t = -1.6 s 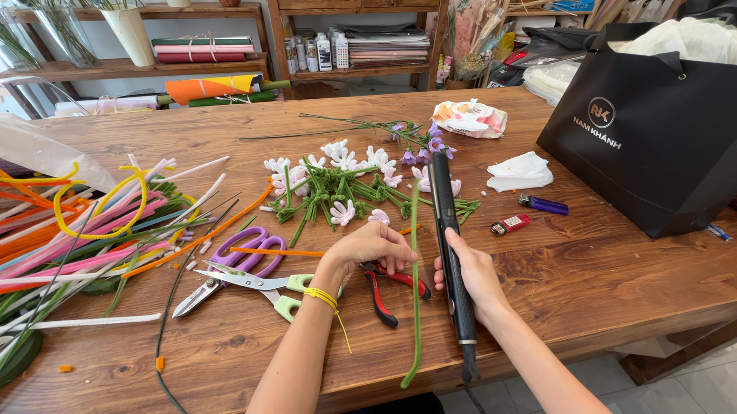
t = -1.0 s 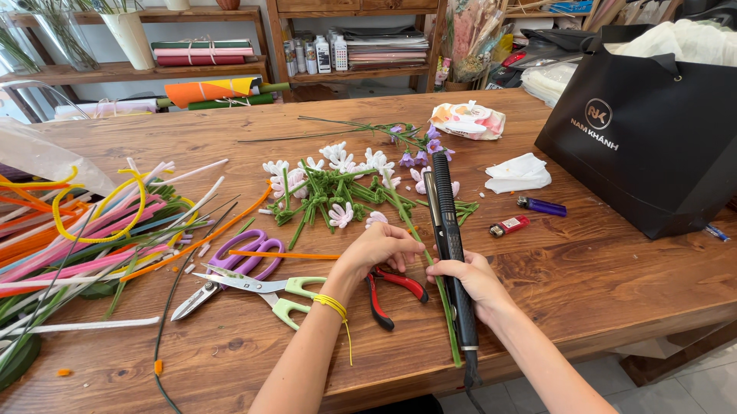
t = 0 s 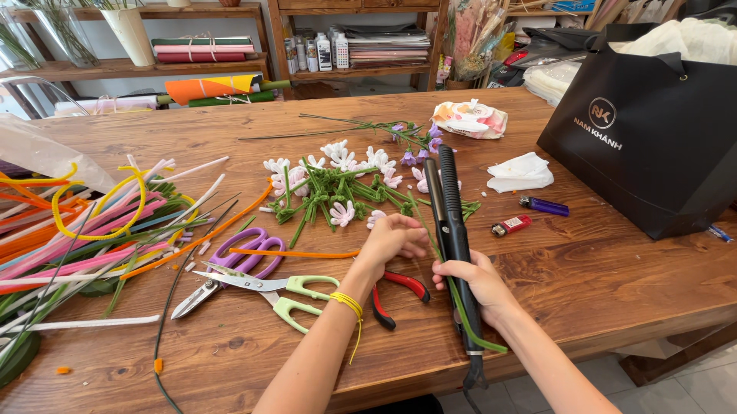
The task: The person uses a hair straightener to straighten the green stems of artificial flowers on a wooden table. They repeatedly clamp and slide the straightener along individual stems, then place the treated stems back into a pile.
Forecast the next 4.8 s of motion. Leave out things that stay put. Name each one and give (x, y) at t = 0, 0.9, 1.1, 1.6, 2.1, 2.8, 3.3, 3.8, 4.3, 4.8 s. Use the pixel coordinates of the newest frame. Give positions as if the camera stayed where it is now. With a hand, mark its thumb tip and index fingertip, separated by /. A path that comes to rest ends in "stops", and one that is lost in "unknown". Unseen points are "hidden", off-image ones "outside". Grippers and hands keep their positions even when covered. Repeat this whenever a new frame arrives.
black hair straightener: (457, 248) (453, 247) (457, 246) (444, 250) (451, 252) (437, 251) (438, 252) stops
green pipe cleaner stem: (448, 281) (393, 227) (290, 180) (404, 188) (423, 188) (412, 198) (394, 165) (407, 193) stops
left hand: (426, 233)/(422, 229) (327, 179)/(328, 178) (281, 179)/(284, 179) (379, 195)/(383, 189) (385, 201)/(388, 196) (412, 218)/(413, 220) (402, 207)/(403, 209) (410, 215)/(411, 220) stops
right hand: (433, 268)/(437, 264) (457, 231)/(431, 251) (458, 230)/(432, 249) (441, 234)/(425, 267) (450, 233)/(435, 247) (431, 239)/(423, 269) stops

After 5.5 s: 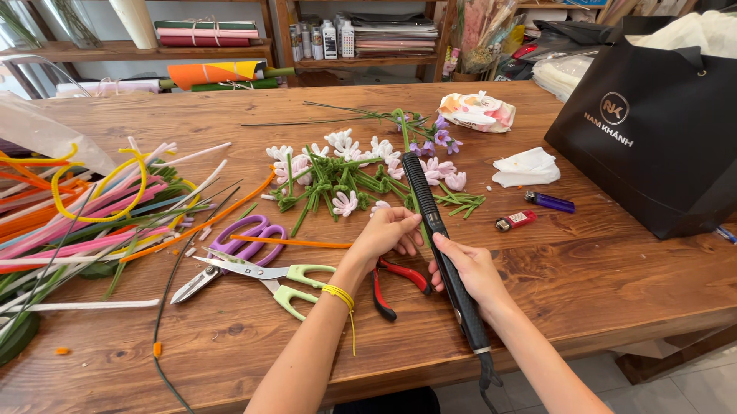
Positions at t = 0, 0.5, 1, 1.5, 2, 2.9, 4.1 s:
left hand: (420, 216)/(422, 228) (422, 224)/(425, 233) (423, 219)/(424, 230) (422, 231)/(422, 236) (421, 240)/(421, 244) (423, 222)/(424, 232) (422, 223)/(421, 233)

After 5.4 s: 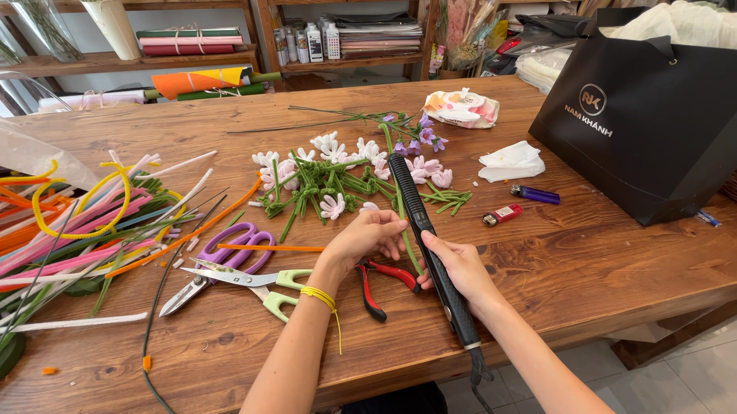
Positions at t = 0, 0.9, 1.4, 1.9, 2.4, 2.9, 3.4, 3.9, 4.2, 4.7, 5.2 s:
green pipe cleaner stem: (400, 201) (406, 214) (405, 214) (405, 214) (405, 214) (404, 214) (404, 214) (405, 215) (405, 215) (407, 221) (406, 223)

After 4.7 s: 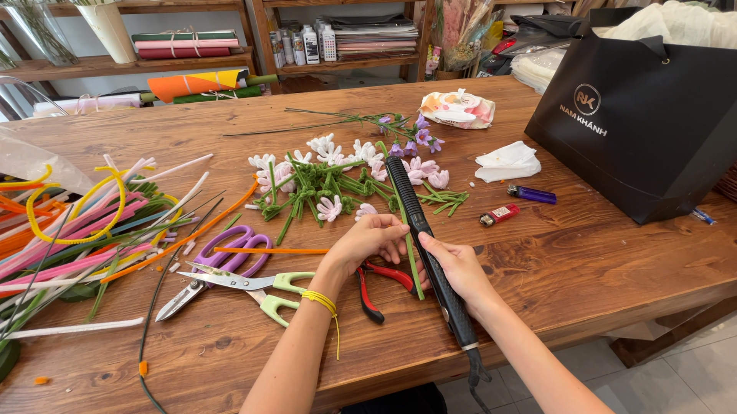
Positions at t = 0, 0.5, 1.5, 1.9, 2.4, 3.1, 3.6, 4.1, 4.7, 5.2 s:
green pipe cleaner stem: (404, 222) (403, 224) (409, 234) (410, 234) (409, 242) (403, 244) (411, 247) (412, 248) (411, 256) (394, 253)

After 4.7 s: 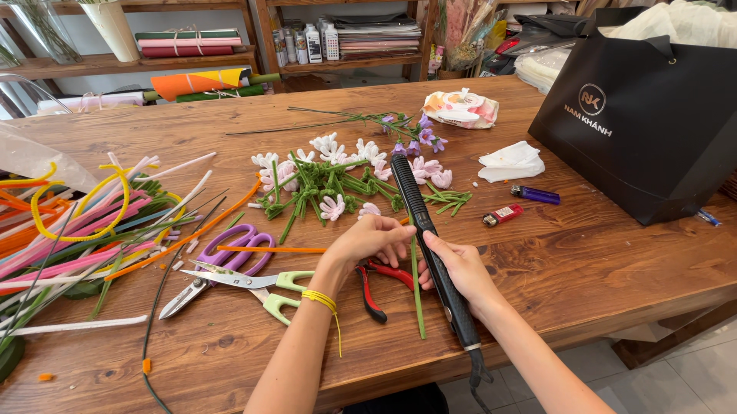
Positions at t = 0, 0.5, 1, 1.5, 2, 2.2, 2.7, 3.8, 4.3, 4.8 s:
green pipe cleaner stem: (413, 255) (397, 252) (395, 268) (389, 258) (390, 236) (395, 240) (401, 247) (408, 258) (413, 270) (420, 273)
left hand: (413, 234)/(411, 243) (402, 235)/(402, 240) (404, 252)/(401, 256) (396, 246)/(393, 251) (393, 228)/(392, 232) (397, 232)/(395, 236) (403, 237)/(402, 241) (407, 240)/(407, 246) (414, 251)/(412, 256) (411, 243)/(413, 250)

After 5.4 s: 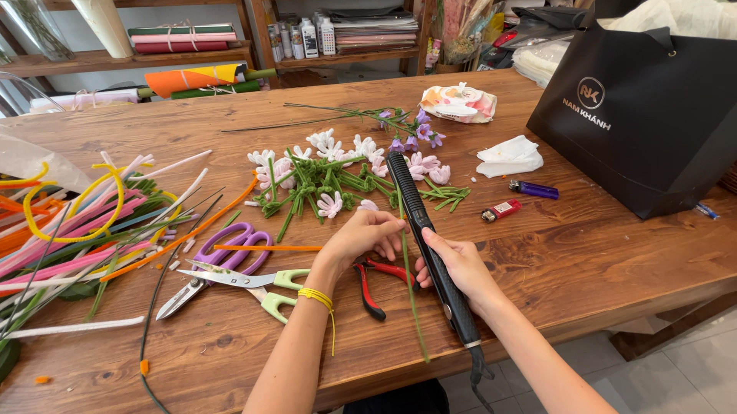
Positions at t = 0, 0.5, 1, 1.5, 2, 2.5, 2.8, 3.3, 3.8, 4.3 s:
black hair straightener: (431, 246) (432, 243) (437, 243) (435, 244) (437, 241) (438, 242) (435, 242) (436, 240) (440, 238) (445, 235)
green pipe cleaner stem: (408, 270) (403, 268) (406, 266) (409, 268) (402, 261) (407, 267) (408, 264) (408, 264) (372, 261) (350, 232)
left hand: (404, 227)/(407, 235) (408, 224)/(410, 229) (411, 221)/(411, 227) (412, 223)/(413, 229) (411, 221)/(411, 226) (410, 221)/(412, 229) (413, 222)/(414, 229) (414, 224)/(415, 229) (400, 212)/(402, 219) (380, 205)/(384, 213)
right hand: (421, 230)/(417, 260) (424, 231)/(419, 254) (429, 230)/(422, 254) (428, 233)/(421, 250) (434, 229)/(425, 252) (427, 228)/(420, 251) (430, 225)/(421, 254) (431, 226)/(421, 245) (435, 219)/(424, 250) (441, 217)/(428, 234)

